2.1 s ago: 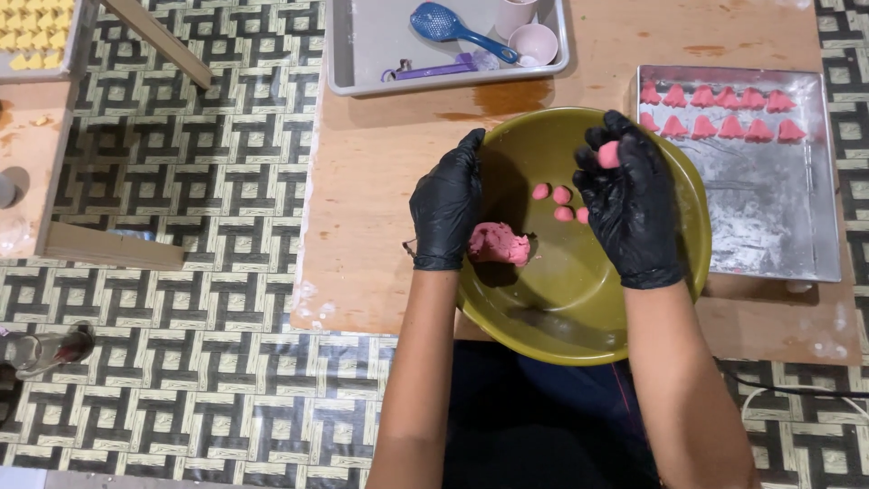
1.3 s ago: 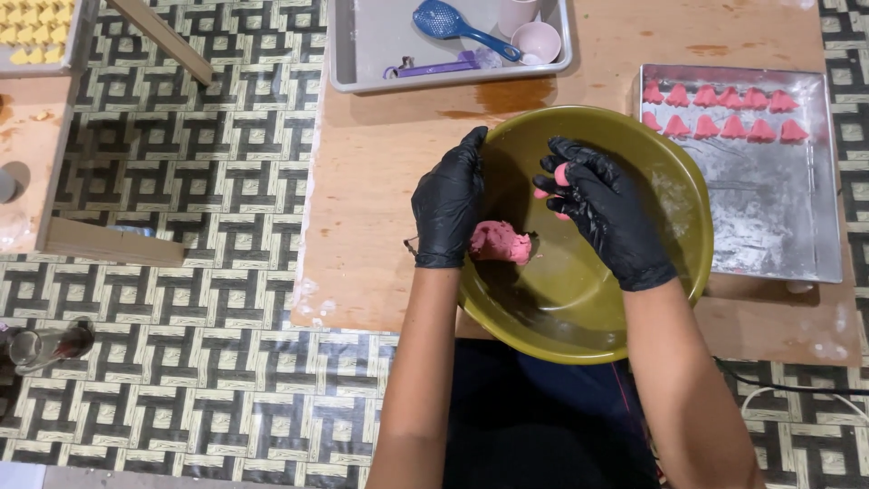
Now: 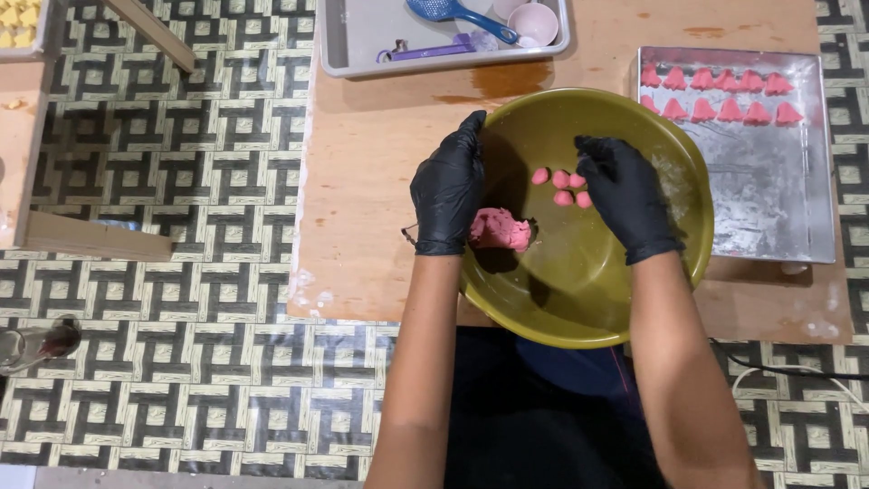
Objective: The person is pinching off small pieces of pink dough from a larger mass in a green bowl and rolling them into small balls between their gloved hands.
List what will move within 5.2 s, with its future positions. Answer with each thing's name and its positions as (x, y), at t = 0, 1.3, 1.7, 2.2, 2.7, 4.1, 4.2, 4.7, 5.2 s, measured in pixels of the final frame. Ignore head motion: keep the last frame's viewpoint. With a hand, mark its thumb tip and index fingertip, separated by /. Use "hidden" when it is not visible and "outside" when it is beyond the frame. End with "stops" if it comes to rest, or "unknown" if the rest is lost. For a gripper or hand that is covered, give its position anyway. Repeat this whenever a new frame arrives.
small pink dough ball: hidden hidden hidden hidden (532, 210) (512, 198) (512, 196) (544, 174) (559, 155)
right hand: (579, 161)/(580, 144) (562, 183)/(556, 164) (517, 245)/(515, 219) (514, 229)/(520, 217) (523, 216)/(531, 212) (519, 200)/(514, 188) (521, 194)/(516, 184) (533, 161)/(529, 162) (552, 126)/(552, 154)

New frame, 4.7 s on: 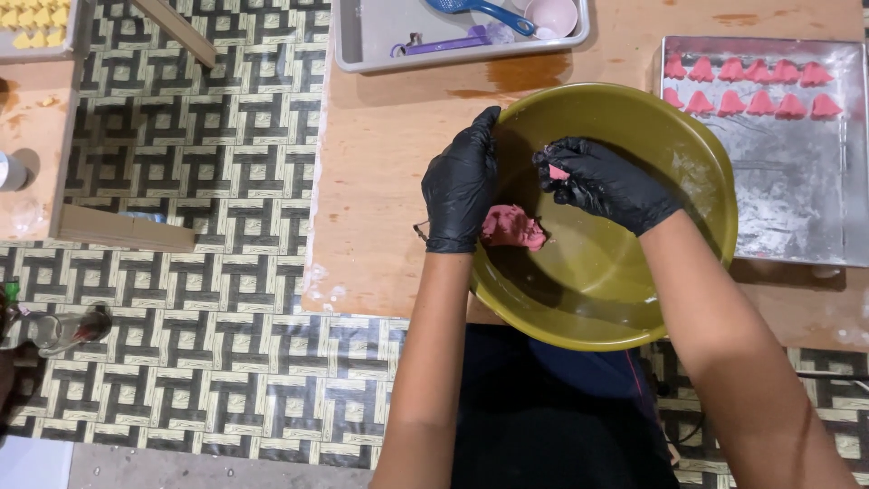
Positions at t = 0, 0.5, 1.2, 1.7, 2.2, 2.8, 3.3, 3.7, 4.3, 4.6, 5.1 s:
small pink dough ball: (558, 171) (573, 152) (572, 159) (577, 163) (588, 155) (603, 153) (585, 150) (590, 147) (598, 144) (595, 143) (589, 141)
right hand: (546, 157)/(543, 159) (566, 122)/(566, 150) (563, 126)/(554, 164) (562, 132)/(553, 146) (572, 121)/(555, 149) (572, 123)/(572, 161) (576, 111)/(554, 135) (602, 98)/(600, 165) (601, 103)/(579, 139) (609, 102)/(599, 168) (602, 100)/(562, 122)

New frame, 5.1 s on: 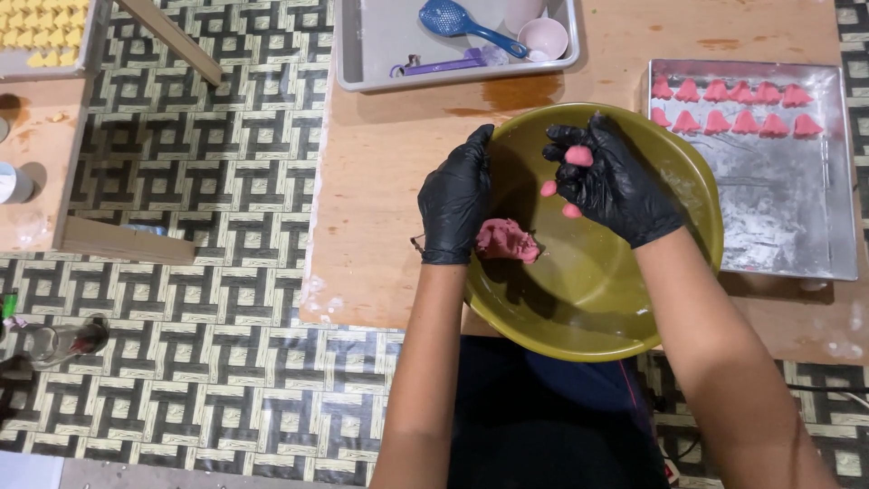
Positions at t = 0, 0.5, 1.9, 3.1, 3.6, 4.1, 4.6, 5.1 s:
small pink dough ball: (578, 156) (586, 166) (548, 174) (585, 162) (596, 148) (596, 146) (595, 145) (563, 182)
left hand: (478, 159)/(486, 128) (478, 159)/(485, 128) (456, 165)/(465, 132) (502, 119)/(502, 105) (502, 116)/(502, 102) (501, 117)/(501, 104) (505, 115)/(500, 108) (492, 125)/(504, 101)
right hand: (590, 118)/(553, 138) (581, 126)/(585, 170) (543, 170)/(537, 164) (599, 129)/(575, 148) (611, 122)/(595, 146) (633, 120)/(617, 165) (601, 123)/(566, 125) (555, 181)/(538, 187)

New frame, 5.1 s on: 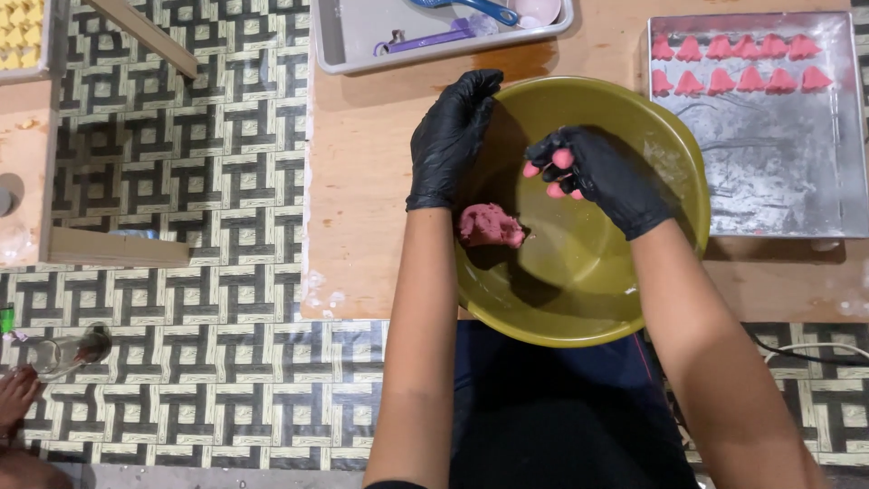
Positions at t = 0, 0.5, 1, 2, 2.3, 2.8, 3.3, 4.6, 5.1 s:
small pink dough ball: (562, 158) (551, 175) (532, 188) stops
small pink dough ball: hidden hidden hidden hidden hidden (499, 188) (503, 170) (507, 181) (497, 186)
right hand: (554, 157)/(536, 165) (534, 178)/(524, 170) (541, 143)/(536, 152) (468, 235)/(492, 221) (491, 212)/(489, 212) (496, 194)/(489, 190) (513, 169)/(495, 157) (504, 182)/(507, 188) (492, 205)/(488, 204)

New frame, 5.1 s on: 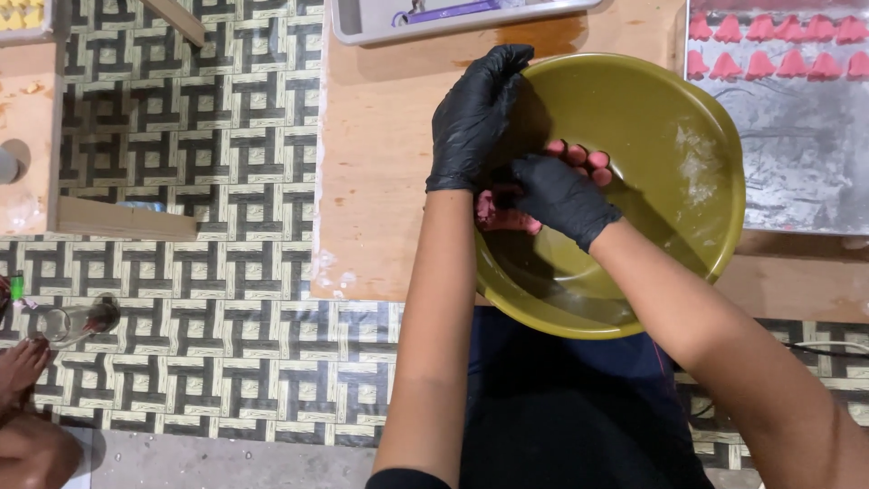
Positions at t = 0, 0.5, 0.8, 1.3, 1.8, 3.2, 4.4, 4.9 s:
small pink dough ball: (516, 171) (506, 175) (520, 159) (566, 138) (600, 132) (589, 127) (605, 109) (605, 110)
right hand: (510, 189)/(505, 189) (507, 176)/(522, 180) (527, 150)/(512, 153) (552, 163)/(546, 109) (589, 98)/(583, 140) (613, 74)/(562, 94) (610, 82)/(575, 89) (606, 71)/(593, 129)

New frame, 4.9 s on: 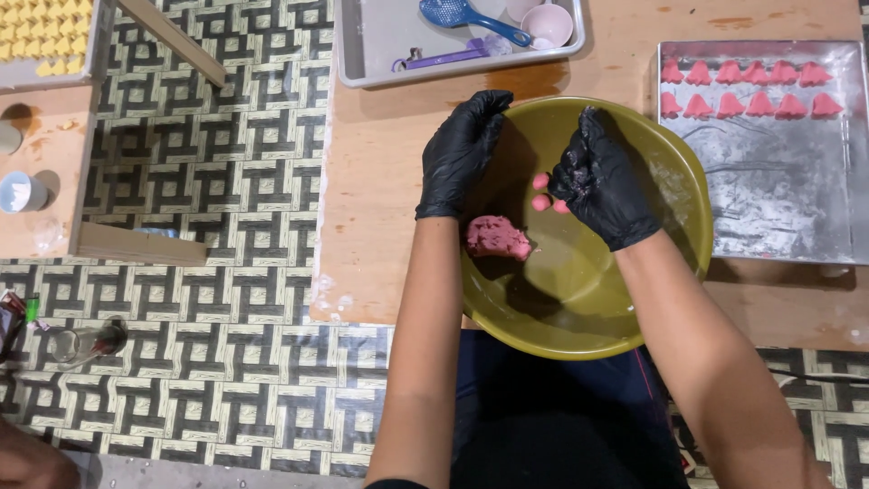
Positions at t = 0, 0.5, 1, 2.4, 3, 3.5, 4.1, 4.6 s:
small pink dough ball: (575, 144) (574, 145) (553, 150) hidden (583, 147) (559, 164) (553, 156) (549, 150)
right hand: (577, 111)/(567, 161) (587, 100)/(553, 125) (566, 128)/(549, 157) (588, 108)/(575, 161) (581, 110)/(562, 138) (562, 121)/(554, 173) (571, 114)/(563, 165) (544, 138)/(533, 144)

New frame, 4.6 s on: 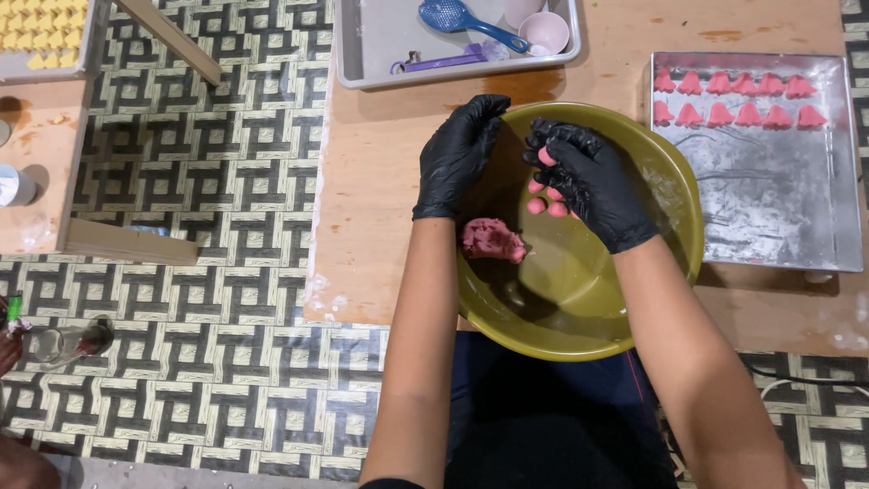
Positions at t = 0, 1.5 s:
small pink dough ball: (547, 155) (583, 158)
right hand: (543, 143)/(531, 148) (576, 127)/(556, 163)

